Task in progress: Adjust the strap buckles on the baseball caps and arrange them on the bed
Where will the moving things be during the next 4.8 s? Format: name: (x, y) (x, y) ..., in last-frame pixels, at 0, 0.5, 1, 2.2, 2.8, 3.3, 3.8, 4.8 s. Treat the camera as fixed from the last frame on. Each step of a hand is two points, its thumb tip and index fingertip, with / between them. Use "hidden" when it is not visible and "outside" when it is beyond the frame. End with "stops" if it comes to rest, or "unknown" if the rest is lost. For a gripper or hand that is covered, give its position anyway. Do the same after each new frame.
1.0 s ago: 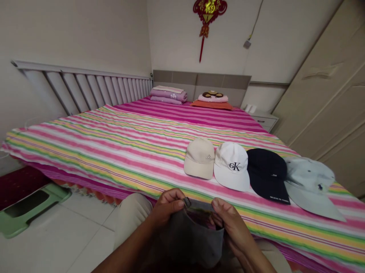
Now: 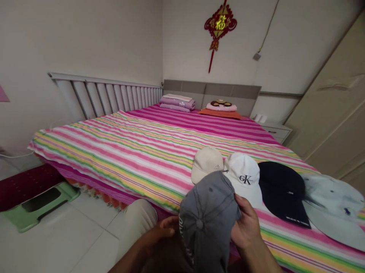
gray baseball cap: (209, 218) (167, 181) (160, 154) (159, 161) stops
beige baseball cap: (207, 162) (207, 162) (208, 164) (201, 209) (196, 231) (194, 239) (199, 242) (201, 207)
left hand: (177, 230)/(184, 221) (151, 187)/(150, 176) (144, 164)/(145, 159) (180, 194)/(185, 179) (182, 211)/(186, 200) (199, 212)/(193, 211) (185, 196)/(184, 198) (172, 218)/(178, 207)
right hand: (231, 195)/(224, 194) (220, 190)/(219, 192) (213, 188)/(216, 186) (216, 226)/(210, 222) (204, 207)/(204, 207) (200, 215)/(202, 217) (228, 197)/(216, 199) (245, 193)/(235, 188)

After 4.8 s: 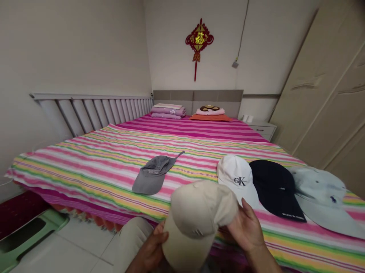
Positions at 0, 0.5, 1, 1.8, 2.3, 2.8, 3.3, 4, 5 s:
beige baseball cap: (197, 218) (154, 165) (145, 195) stops
white CK baseball cap: (237, 177) (237, 177) (235, 176) (201, 239) (207, 263) (203, 260) (216, 254) (180, 168) (152, 169)
left hand: (170, 235)/(176, 220) (142, 178)/(141, 172) (139, 190)/(134, 185) (186, 200)/(189, 200) (203, 221)/(198, 220) (188, 200)/(186, 204) (185, 194)/(192, 201) (160, 185)/(161, 176) (133, 182)/(130, 179)
right hand: (239, 196)/(229, 192) (243, 211)/(240, 210) (239, 196)/(242, 190) (229, 233)/(231, 246) (212, 211)/(216, 224) (232, 205)/(219, 213) (247, 228)/(236, 224) (268, 211)/(251, 200) (280, 202)/(289, 202)

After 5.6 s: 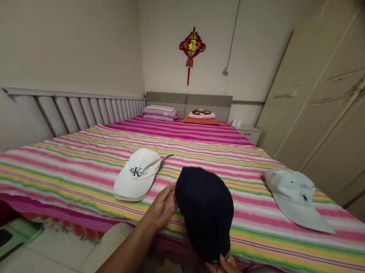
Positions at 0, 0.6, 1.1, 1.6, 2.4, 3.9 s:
navy baseball cap: (205, 209) (178, 272) outside outside (181, 270) (210, 243)
left hand: (171, 183)/(181, 183) (191, 213)/(197, 210) (183, 241)/(200, 236) (190, 234)/(194, 232) (175, 207)/(172, 211) outside/(189, 251)
right hand: (221, 254)/(215, 243) (219, 223)/(210, 214) (204, 224)/(209, 234) (201, 226)/(206, 235) (212, 238)/(212, 238) (229, 200)/(228, 196)

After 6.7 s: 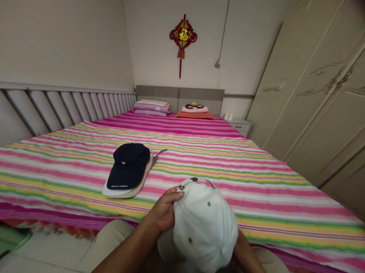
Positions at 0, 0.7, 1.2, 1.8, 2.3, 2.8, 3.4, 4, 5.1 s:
pale blue Polo baseball cap: (204, 224) (187, 261) (187, 260) (177, 254) (181, 253) (187, 232) (137, 145) (123, 153) (123, 160)
left hand: (185, 196)/(190, 189) (185, 220)/(187, 215) (187, 219)/(183, 216) (172, 195)/(169, 202) (173, 212)/(177, 216) unknown
right hand: (217, 229)/(216, 233) (199, 209)/(204, 219) (195, 212)/(201, 221) (206, 237)/(204, 227) (212, 230)/(214, 222) (214, 210)/(215, 198) (217, 199)/(213, 194) stops

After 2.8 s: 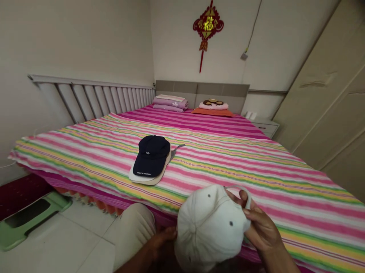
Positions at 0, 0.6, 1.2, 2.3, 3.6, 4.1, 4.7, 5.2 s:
pale blue Polo baseball cap: (210, 226) (164, 137) (148, 144) (147, 150) (150, 154) stops
right hand: (243, 209)/(242, 197) (240, 200)/(235, 194) (236, 203)/(234, 197) (239, 203)/(234, 197) (236, 204)/(232, 199) (235, 204)/(232, 199) (233, 205)/(230, 201) (231, 205)/(229, 203)

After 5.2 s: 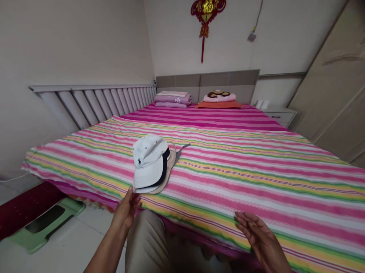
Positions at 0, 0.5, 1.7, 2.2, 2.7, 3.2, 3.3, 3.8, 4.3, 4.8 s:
left hand: (133, 188)/(134, 192) (144, 180)/(145, 184) (148, 184)/(146, 177) (145, 184)/(145, 177) (158, 194)/(164, 200) (197, 200)/(191, 210) (198, 191)/(189, 200) (189, 164)/(186, 182) (188, 163)/(189, 183) (152, 185)/(155, 191)
right hand: (249, 218)/(245, 214) (249, 220)/(246, 215) (246, 218)/(243, 214) (240, 215)/(238, 216) (231, 209)/(229, 215) (234, 202)/(236, 218) (242, 195)/(244, 210) (288, 176)/(262, 183) (285, 180)/(261, 189) (217, 204)/(216, 210)

